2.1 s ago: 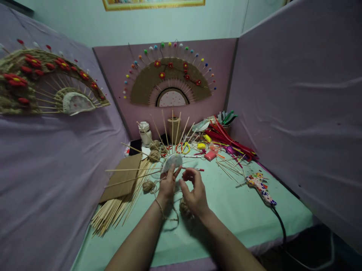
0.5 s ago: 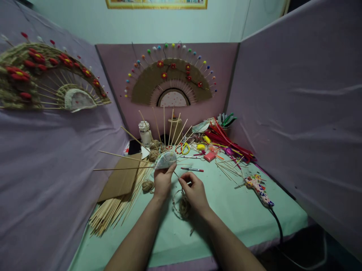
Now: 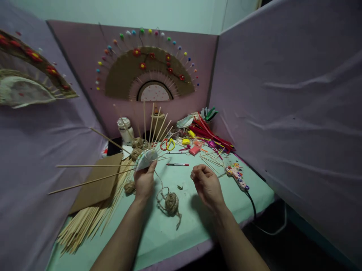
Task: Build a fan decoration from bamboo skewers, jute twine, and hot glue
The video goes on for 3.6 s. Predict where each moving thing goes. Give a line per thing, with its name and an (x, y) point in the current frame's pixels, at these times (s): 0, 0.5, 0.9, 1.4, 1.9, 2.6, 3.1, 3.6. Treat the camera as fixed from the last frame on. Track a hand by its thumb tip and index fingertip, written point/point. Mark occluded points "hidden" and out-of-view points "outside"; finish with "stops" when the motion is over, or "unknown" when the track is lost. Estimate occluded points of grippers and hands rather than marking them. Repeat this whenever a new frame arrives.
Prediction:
bamboo skewer fan frame with semicircular base: (147, 160) (148, 160) (149, 160) (153, 162) (154, 170) stops
colorful patterned hot glue gun: (236, 176) (238, 170) (245, 166) (205, 168) (175, 184) (177, 183) (173, 185) (173, 185)
left hand: (157, 159)/(153, 155) (158, 159)/(154, 155) (159, 160)/(155, 156) (160, 162)/(159, 159) (160, 166)/(163, 161) stops
right hand: (194, 168)/(198, 173) (231, 169)/(234, 165) (239, 170)/(241, 167) (203, 174)/(195, 175) (170, 196)/(167, 189) (171, 193)/(168, 188) (169, 193)/(167, 192) (168, 194)/(167, 192)

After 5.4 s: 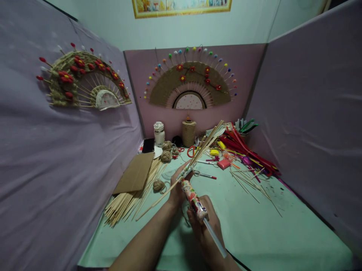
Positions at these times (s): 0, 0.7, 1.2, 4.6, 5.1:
colorful patterned hot glue gun: (194, 200) (191, 201) (209, 202) (272, 208) (272, 208)
right hand: (190, 208)/(190, 212) (187, 209)/(189, 215) (204, 208)/(202, 209) (176, 181)/(174, 183) (174, 178)/(172, 185)

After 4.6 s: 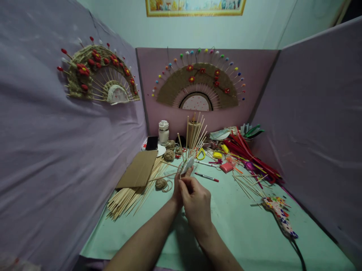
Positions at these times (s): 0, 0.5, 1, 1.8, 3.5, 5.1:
bamboo skewer fan frame with semicircular base: hidden (186, 166) (189, 167) (194, 167) (192, 171) (195, 167)
right hand: (181, 179)/(179, 181) (180, 177)/(177, 183) (180, 180)/(179, 183) (201, 170)/(197, 160) (198, 179)/(196, 172) (197, 185)/(197, 175)

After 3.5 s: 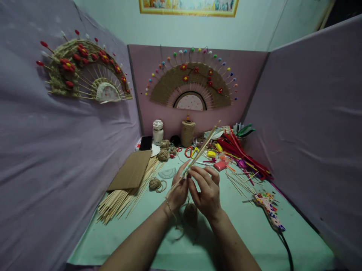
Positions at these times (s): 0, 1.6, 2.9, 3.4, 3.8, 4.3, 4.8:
right hand: (192, 179)/(189, 172) (191, 185)/(190, 175) (189, 182)/(191, 170) (190, 185)/(193, 174) (189, 186)/(191, 174) (186, 190)/(185, 178) (187, 191)/(187, 181)

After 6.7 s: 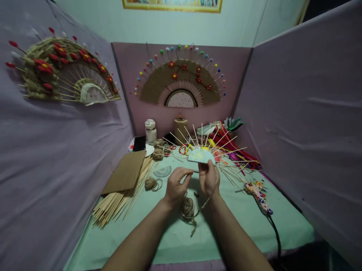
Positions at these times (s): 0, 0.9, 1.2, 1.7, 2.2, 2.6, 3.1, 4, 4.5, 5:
bamboo skewer fan frame with semicircular base: (201, 156) (178, 160) (169, 157) (167, 160) (165, 161) (166, 161) (167, 161) (167, 160) (173, 164) (175, 165)
colorful patterned hot glue gun: (258, 196) (258, 196) (258, 196) (258, 196) (258, 196) (257, 191) (274, 184) (248, 181) (211, 187) hidden
left hand: (192, 175)/(195, 171) (175, 159)/(180, 157) (166, 157)/(174, 152) (168, 162)/(171, 152) (166, 165)/(169, 152) (167, 164)/(169, 154) (168, 164)/(169, 154) (168, 162)/(170, 154) (175, 164)/(172, 161) (177, 167)/(173, 163)
right hand: (209, 158)/(205, 157) (187, 167)/(186, 162) (184, 169)/(189, 164) (187, 173)/(186, 171) (190, 184)/(188, 179) (253, 191)/(261, 187) (269, 189)/(272, 186) (241, 189)/(236, 190) (203, 193)/(197, 188) unknown

